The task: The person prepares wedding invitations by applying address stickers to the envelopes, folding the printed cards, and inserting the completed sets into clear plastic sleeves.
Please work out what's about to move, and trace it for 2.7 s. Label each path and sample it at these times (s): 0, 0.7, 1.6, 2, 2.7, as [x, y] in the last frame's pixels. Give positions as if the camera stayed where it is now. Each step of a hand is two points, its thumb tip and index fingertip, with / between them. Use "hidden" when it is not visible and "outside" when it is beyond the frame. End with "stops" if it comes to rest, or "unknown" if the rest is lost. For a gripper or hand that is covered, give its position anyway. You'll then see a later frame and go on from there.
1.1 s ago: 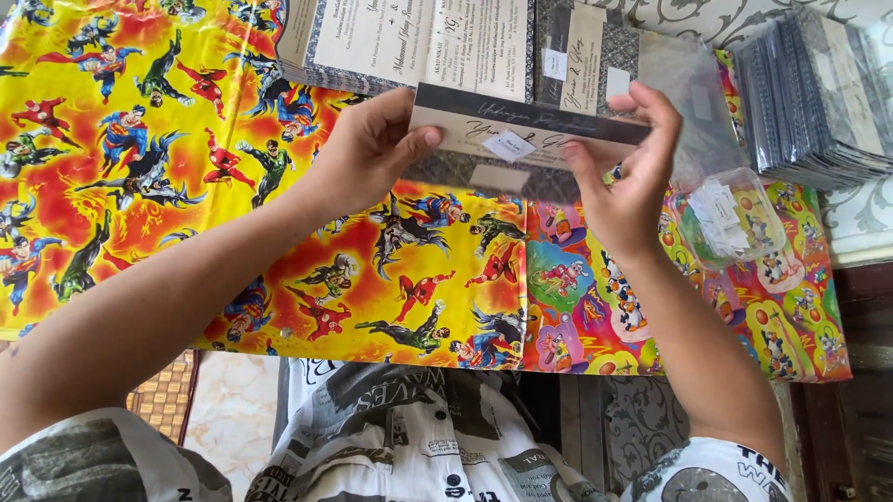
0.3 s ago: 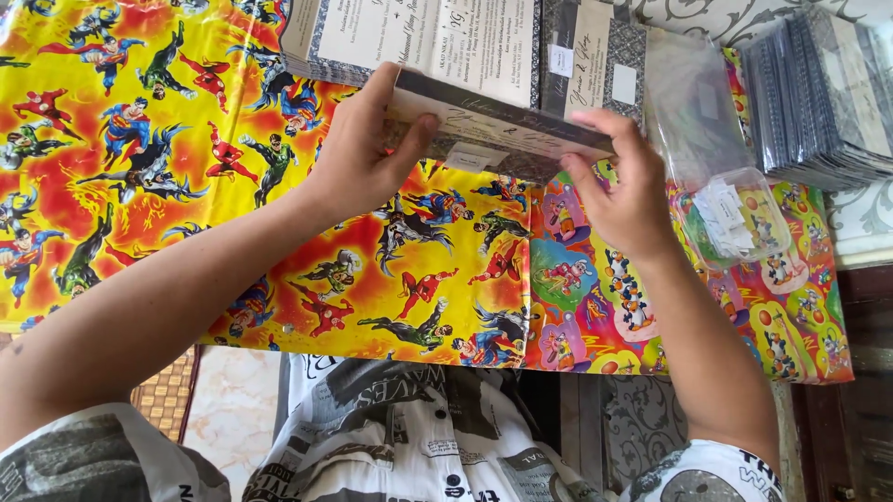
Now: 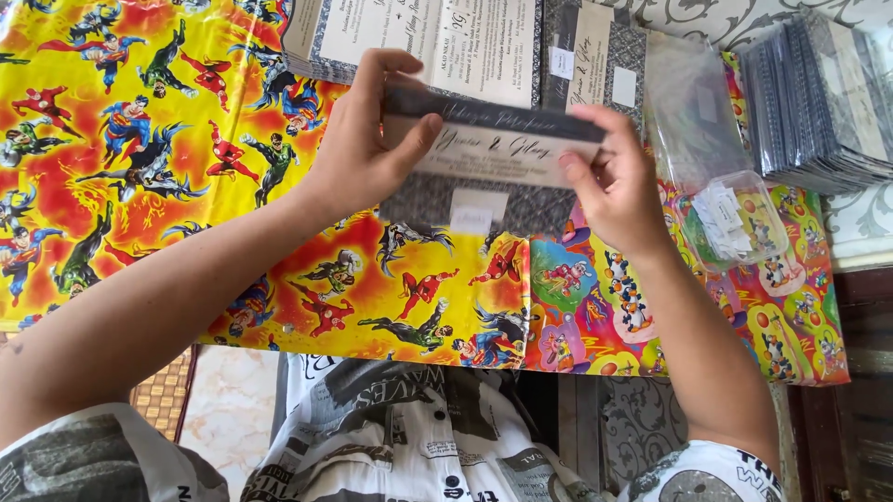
folded navy and cream wedding invitation card: [488, 165] [469, 209] stops
left hand: [438, 121]/[415, 75] [463, 261]/[461, 183] [405, 253]/[447, 178] [387, 248]/[440, 179] [386, 249]/[442, 170]
right hand: [563, 160]/[574, 117] [461, 257]/[469, 174] [540, 271]/[531, 177] [549, 278]/[533, 179] [557, 272]/[530, 174]

